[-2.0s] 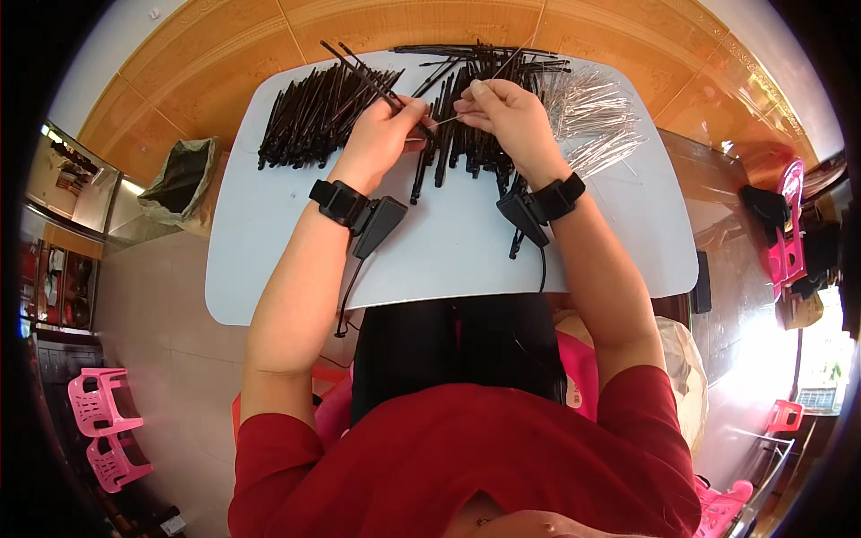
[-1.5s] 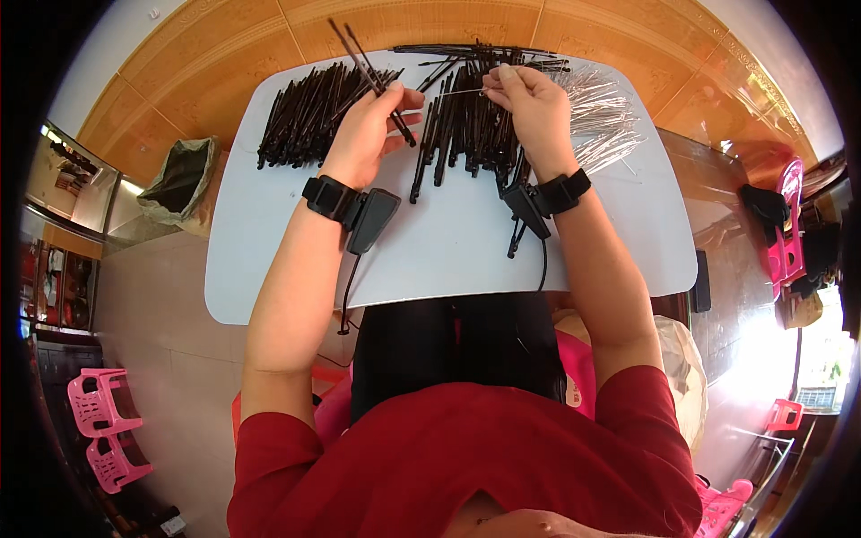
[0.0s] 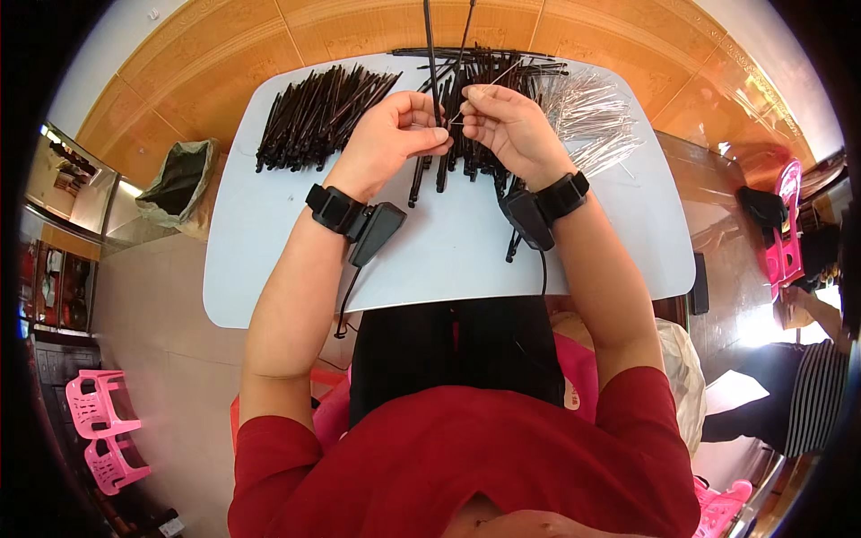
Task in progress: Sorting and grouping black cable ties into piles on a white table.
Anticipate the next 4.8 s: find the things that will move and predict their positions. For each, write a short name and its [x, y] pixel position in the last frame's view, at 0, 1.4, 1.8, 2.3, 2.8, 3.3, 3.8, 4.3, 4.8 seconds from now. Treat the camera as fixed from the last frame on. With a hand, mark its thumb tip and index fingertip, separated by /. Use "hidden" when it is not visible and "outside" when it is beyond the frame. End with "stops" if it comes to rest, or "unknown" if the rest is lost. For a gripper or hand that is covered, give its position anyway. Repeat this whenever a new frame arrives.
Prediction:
black hinged rib rod: [436, 74] [438, 78] [439, 77] [443, 76] [448, 70] [459, 58] [467, 65] [458, 65] [455, 73]
thin silver wire: [487, 86] [481, 96] [483, 93] [496, 74] [471, 55] [483, 56] [486, 59] [489, 68] [490, 76]
left hand: [440, 131]/[440, 110] [445, 137]/[444, 112] [446, 138]/[447, 112] [446, 132]/[445, 116] [437, 122]/[438, 116] [439, 123]/[443, 112] [437, 126]/[439, 115] [445, 128]/[441, 125] [445, 128]/[435, 134]
right hand: [478, 88]/[464, 92] [472, 94]/[459, 96] [472, 93]/[461, 96] [476, 84]/[464, 85] [473, 90]/[454, 84] [473, 86]/[457, 82] [468, 91]/[454, 87] [460, 98]/[453, 94] [471, 93]/[463, 90]

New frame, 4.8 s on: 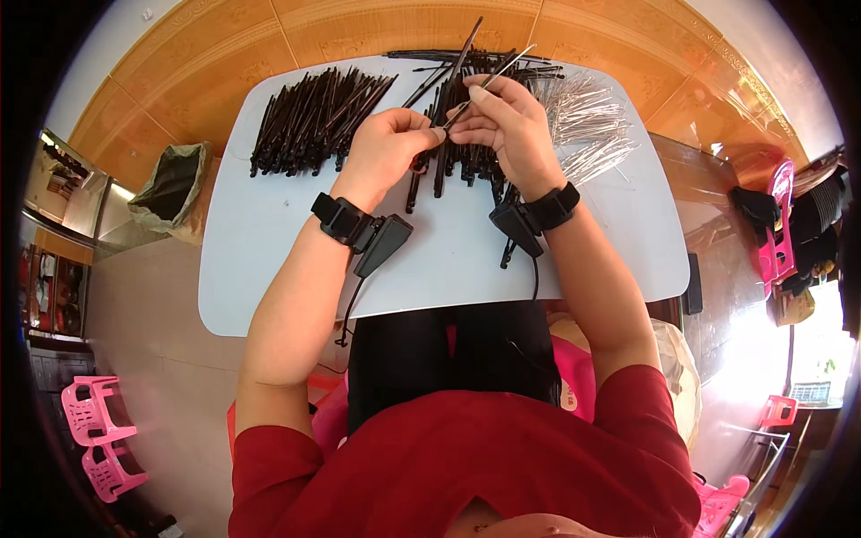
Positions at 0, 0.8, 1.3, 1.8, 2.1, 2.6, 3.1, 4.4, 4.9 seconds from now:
black hinged rib rod: [455, 78] [469, 85] [299, 103] hidden hidden hidden hidden hidden hidden
black hinged rib rod: [425, 86] [425, 86] [425, 86] [425, 86] [425, 86] [425, 86] [431, 86] [441, 80] [444, 74]
thin silver wire: hidden hidden [453, 129] [456, 138] [459, 113] [466, 94] [480, 87] stops
left hand: [444, 133]/[433, 139] [444, 136]/[440, 134] [309, 113]/[298, 108] [412, 138]/[412, 126] [389, 140]/[386, 133] [411, 133]/[406, 129] [403, 110]/[394, 107] [450, 145]/[446, 144] [450, 141]/[448, 136]
right hand: [470, 98]/[462, 95] [478, 87]/[470, 79] [469, 97]/[468, 84] [469, 139]/[468, 126] [472, 108]/[472, 94] [461, 104]/[452, 103] [494, 74]/[482, 83] [480, 88]/[467, 94] [485, 86]/[471, 90]

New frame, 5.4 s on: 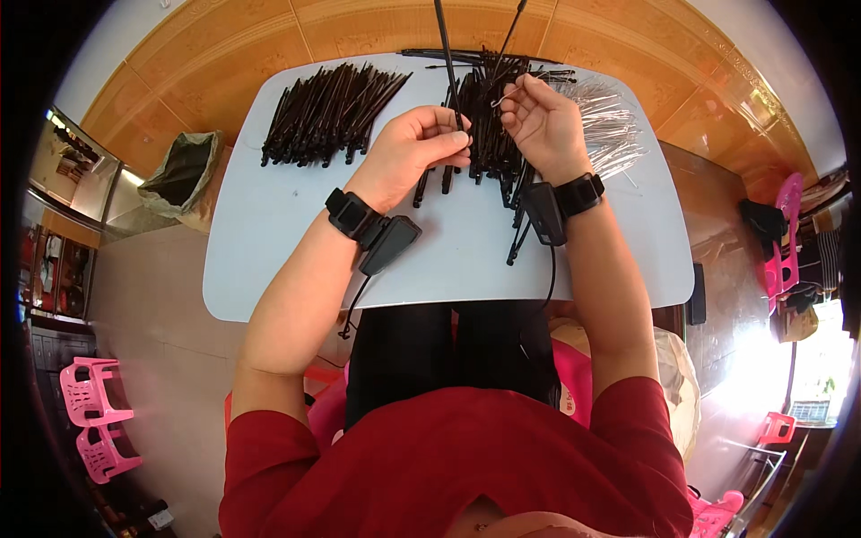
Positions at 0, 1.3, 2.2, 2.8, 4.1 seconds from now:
black hinged rib rod: [449, 67] [468, 76] [461, 65] [478, 64] [491, 63]
thin silver wire: [515, 94] [498, 112] [481, 61] [499, 65] [503, 63]
left hand: [461, 133]/[468, 126] [463, 140]/[463, 126] [455, 127]/[451, 124] [452, 128]/[448, 120] [450, 127]/[446, 115]
right hand: [528, 77]/[518, 80] [498, 95]/[487, 93] [492, 87]/[475, 80] stops

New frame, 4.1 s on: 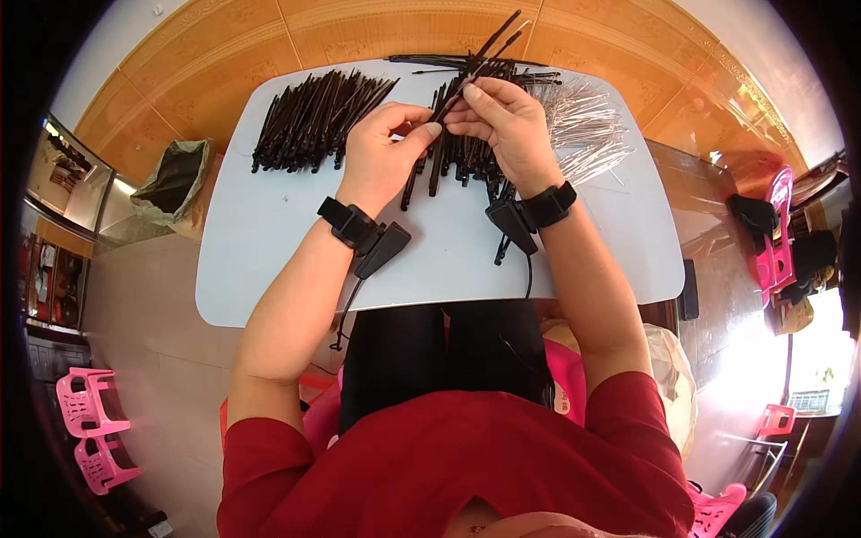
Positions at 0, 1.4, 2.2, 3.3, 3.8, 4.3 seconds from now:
black hinged rib rod: [475, 67] [461, 74] [308, 103] hidden hidden hidden
black hinged rib rod: hidden hidden hidden [428, 84] [442, 91] [446, 91]
left hand: [436, 131]/[432, 120] [441, 136]/[436, 134] [323, 117]/[309, 111] [435, 144]/[438, 140] [444, 145]/[449, 140] [448, 147]/[452, 140]
right hand: [475, 88]/[463, 87] [468, 93]/[463, 98] [479, 83]/[477, 73] [511, 107]/[512, 114] [594, 184]/[604, 192] [567, 119]/[567, 120]

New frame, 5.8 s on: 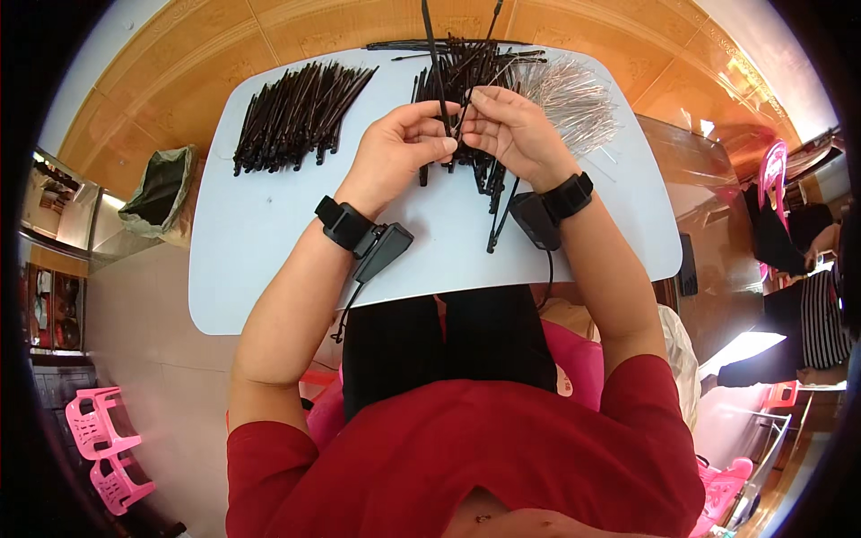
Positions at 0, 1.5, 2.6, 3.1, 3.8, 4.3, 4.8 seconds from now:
black hinged rib rod: [439, 78] [461, 75] [436, 68] [453, 72] [448, 75] [299, 94] hidden
thin silver wire: [482, 102] [486, 113] [495, 79] [496, 83] [452, 65] hidden hidden
black hinged rib rod: hidden hidden hidden hidden hidden [412, 116] [395, 106]
left hand: [453, 143]/[455, 110] [454, 145]/[459, 120] [437, 134]/[439, 127] [444, 142]/[446, 134] [432, 134]/[432, 123] [314, 105]/[303, 94] [377, 141]/[370, 135]
right hand: [481, 92]/[469, 97] [474, 103]/[463, 107] [475, 96]/[460, 85] [474, 100]/[473, 103] [484, 92]/[483, 82] [508, 81]/[503, 71] [495, 88]/[484, 84]

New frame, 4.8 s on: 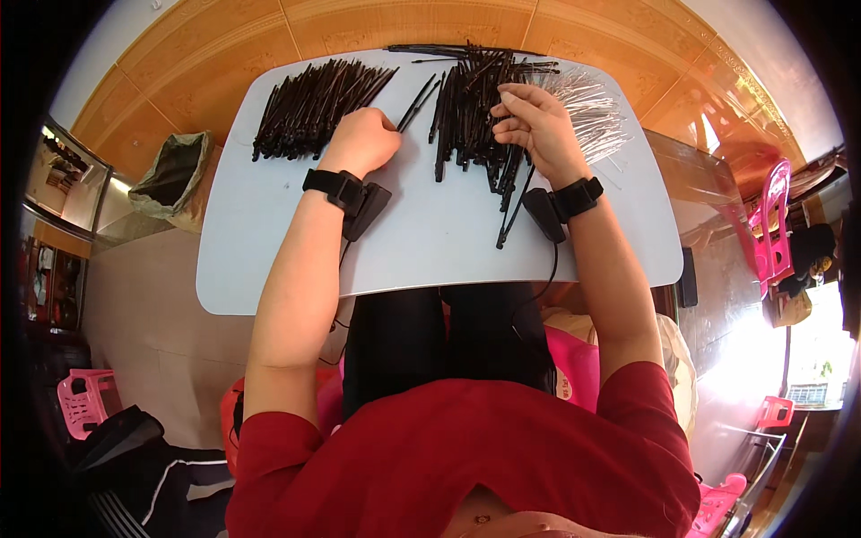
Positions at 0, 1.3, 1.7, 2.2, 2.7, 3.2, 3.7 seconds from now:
black hinged rib rod: [414, 106] [461, 85] [460, 83] [459, 77] [448, 72] [469, 75] [472, 75]
thin silver wire: hidden hidden hidden [570, 101] [545, 90] [514, 97] [513, 101]
left hand: [395, 139]/[388, 133] [457, 142]/[458, 143] [454, 142]/[457, 141] [454, 137]/[459, 133] [458, 139]/[460, 126] [472, 146]/[476, 125] [474, 147]/[479, 127]
right hand: [510, 94]/[500, 90] [602, 147]/[603, 146] [557, 100]/[559, 105] [567, 100]/[560, 107] [536, 94]/[526, 99] [507, 101]/[496, 106] [505, 103]/[496, 109]

